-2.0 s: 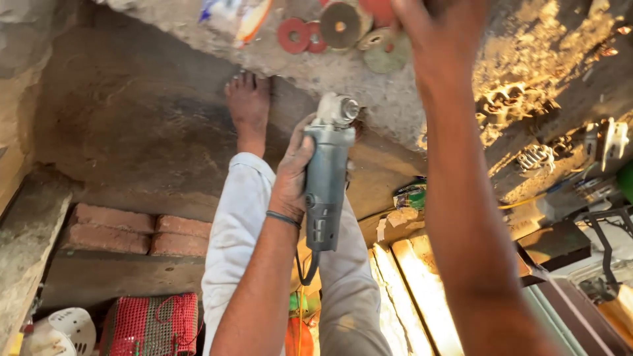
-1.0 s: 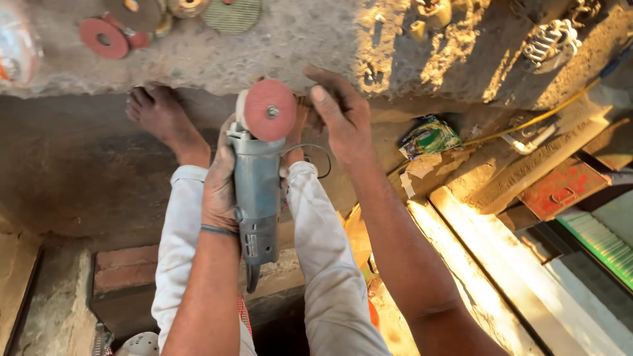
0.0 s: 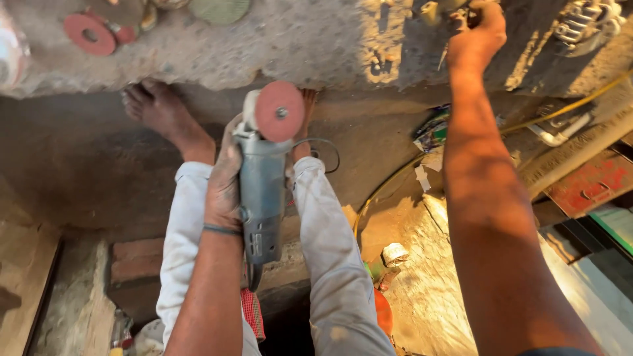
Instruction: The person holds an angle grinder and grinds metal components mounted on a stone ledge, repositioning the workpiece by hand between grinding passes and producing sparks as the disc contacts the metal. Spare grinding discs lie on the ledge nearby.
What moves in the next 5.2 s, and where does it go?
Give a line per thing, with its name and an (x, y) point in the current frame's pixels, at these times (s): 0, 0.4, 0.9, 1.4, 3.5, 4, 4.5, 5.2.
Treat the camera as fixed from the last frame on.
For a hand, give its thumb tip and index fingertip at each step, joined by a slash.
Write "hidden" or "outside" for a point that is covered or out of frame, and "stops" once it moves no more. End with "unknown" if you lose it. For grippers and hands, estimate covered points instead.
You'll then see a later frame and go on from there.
grey angle grinder: (262, 180) (267, 180) (261, 187) (253, 192) (239, 202) (249, 197) (254, 192) (254, 195)
red grinding disc: (280, 111) (291, 113) (286, 118) (278, 120) (253, 124) (264, 129) (269, 121) (270, 125)
round metal lock nut: hidden (352, 91) (294, 120) (287, 122) (257, 124) (265, 131) (271, 122) (273, 126)
left hand: (231, 148)/(252, 112) (240, 149)/(260, 113) (235, 153)/(260, 116) (223, 158)/(254, 120) (195, 173)/(231, 122) (212, 166)/(236, 128) (222, 157)/(246, 125) (222, 161)/(248, 128)
right hand: (464, 15)/(472, 8) (366, 99)/(372, 88) (299, 121)/(302, 107) (295, 122)/(302, 116) (299, 9)/outside unknown

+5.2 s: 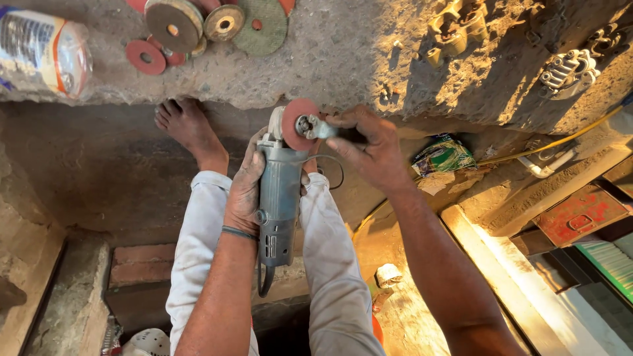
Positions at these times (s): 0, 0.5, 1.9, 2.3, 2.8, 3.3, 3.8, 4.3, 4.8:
grey angle grinder: (280, 190) (282, 194) (300, 190) (297, 198) (281, 178) (289, 201) (317, 256) (386, 199) (471, 183)
red grinding disc: (301, 125) (307, 127) (337, 148) (333, 153) (307, 130) (308, 141) (357, 193) (417, 147) (519, 149)
round metal lock nut: (304, 126) (312, 129) hidden hidden hidden (311, 142) (359, 194) (416, 148) (519, 149)
flat metal spanner: (334, 130) (341, 131) (369, 116) (356, 128) (390, 8) outside outside outside hidden
left hand: (257, 153)/(277, 128) (262, 154)/(284, 129) (315, 182)/(304, 144) (315, 181)/(305, 147) (293, 164)/(266, 119) (294, 191)/(292, 161) (325, 231)/(339, 202) (387, 177)/(383, 165) (432, 228)/(443, 179)
right hand: (330, 142)/(333, 121) (337, 144)/(338, 124) (380, 72)/(376, 60) (361, 71)/(352, 77) (376, 31)/(394, 12) (306, 213)/(286, 212) (328, 271)/(293, 249) (389, 197)/(371, 186) (475, 179)/(460, 166)

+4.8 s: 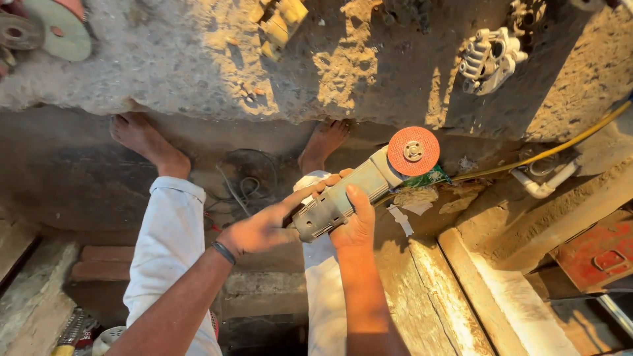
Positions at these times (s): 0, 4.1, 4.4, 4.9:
grey angle grinder: (354, 193) (318, 164) stops
red grinding disc: (413, 151) (341, 115) (334, 115) (329, 113)
round metal lock nut: (413, 151) (339, 114) (332, 115) (326, 113)
brass-coloured metal component with levers: (279, 22) hidden (239, 90) (213, 78)
right hand: (353, 187)/(346, 172) (306, 159)/(306, 158) (302, 161)/(302, 162) (297, 160)/(297, 162)

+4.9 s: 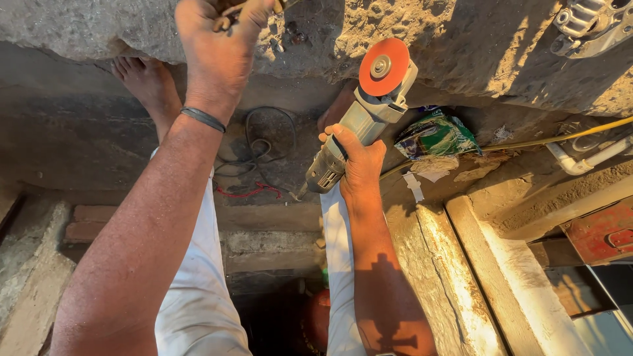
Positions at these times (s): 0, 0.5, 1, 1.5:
grey angle grinder: (356, 132) (374, 127) stops
red grinding disc: (384, 67) (410, 74) stops
round metal lock nut: (381, 67) (407, 74) (401, 76) (402, 73)
brass-coloured metal component with levers: (247, 8) (340, 27) (311, 32) hidden
left hand: (266, 2)/(259, 3) (336, 85)/(317, 71) (322, 34)/(310, 32) unknown
right hand: (339, 128)/(335, 128) (354, 128)/(356, 120) (352, 131)/(352, 124) (353, 132)/(359, 121)

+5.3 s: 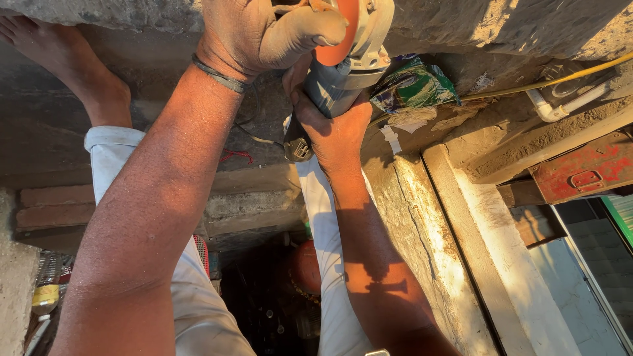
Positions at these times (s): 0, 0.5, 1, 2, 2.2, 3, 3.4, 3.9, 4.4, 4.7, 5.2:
grey angle grinder: (331, 87) (331, 86) (329, 90) (325, 85) (325, 85) (324, 89) (326, 86) (328, 85) (328, 86) (330, 84) (354, 90)
red grinding disc: (341, 28) (339, 29) (335, 22) (322, 13) (321, 13) (313, 18) (316, 18) (324, 14) (325, 13) (329, 8) (380, 16)
round metal lock nut: hidden hidden hidden (315, 10) (313, 11) (305, 21) (308, 20) (316, 16) (319, 14) (323, 10) (374, 18)
right hand: (294, 99)/(302, 83) (294, 99)/(300, 90) (290, 96)/(300, 78) (287, 95)/(301, 76) (288, 96)/(298, 79) (287, 96)/(293, 84) (288, 94)/(294, 82) (290, 92)/(294, 82) (289, 94)/(292, 84) (289, 90)/(296, 79) (313, 99)/(322, 85)

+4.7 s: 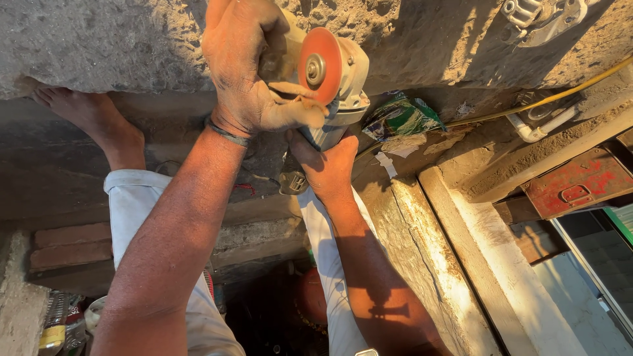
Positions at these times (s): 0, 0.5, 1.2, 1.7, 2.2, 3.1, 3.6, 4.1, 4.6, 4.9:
grey angle grinder: (324, 127) (345, 129) (320, 132) (322, 131) (321, 130) (327, 118) (341, 122) (325, 138) (320, 140) (332, 137)
red grinding disc: (319, 67) (363, 69) (310, 77) (314, 72) (312, 70) (322, 43) (367, 44) (346, 71) (344, 75) (355, 78)
round metal lock nut: (315, 69) (358, 71) (304, 81) (309, 71) (307, 68) (315, 43) (362, 46) (341, 72) (339, 75) (352, 78)
brass-coloured metal component with levers: (281, 53) (293, 48) (269, 54) (276, 57) (275, 53) (278, 41) (254, 36) (225, 51) (193, 68) hidden
left hand: (320, 130)/(273, 42) (334, 135)/(280, 74) (291, 97)/(268, 47) (306, 99)/(282, 50) (298, 100)/(279, 44) (309, 94)/(272, 41) (232, 67)/(227, 37) (198, 56)/(172, 43) (128, 67)/(139, 83) (288, 95)/(289, 85)
right hand: (290, 134)/(294, 124) (310, 139)/(318, 126) (287, 147)/(294, 129) (289, 145)/(295, 131) (288, 142)/(297, 130) (296, 126)/(304, 117) (315, 124)/(321, 108) (303, 142)/(306, 132) (301, 143)/(302, 137) (312, 140)/(317, 127)

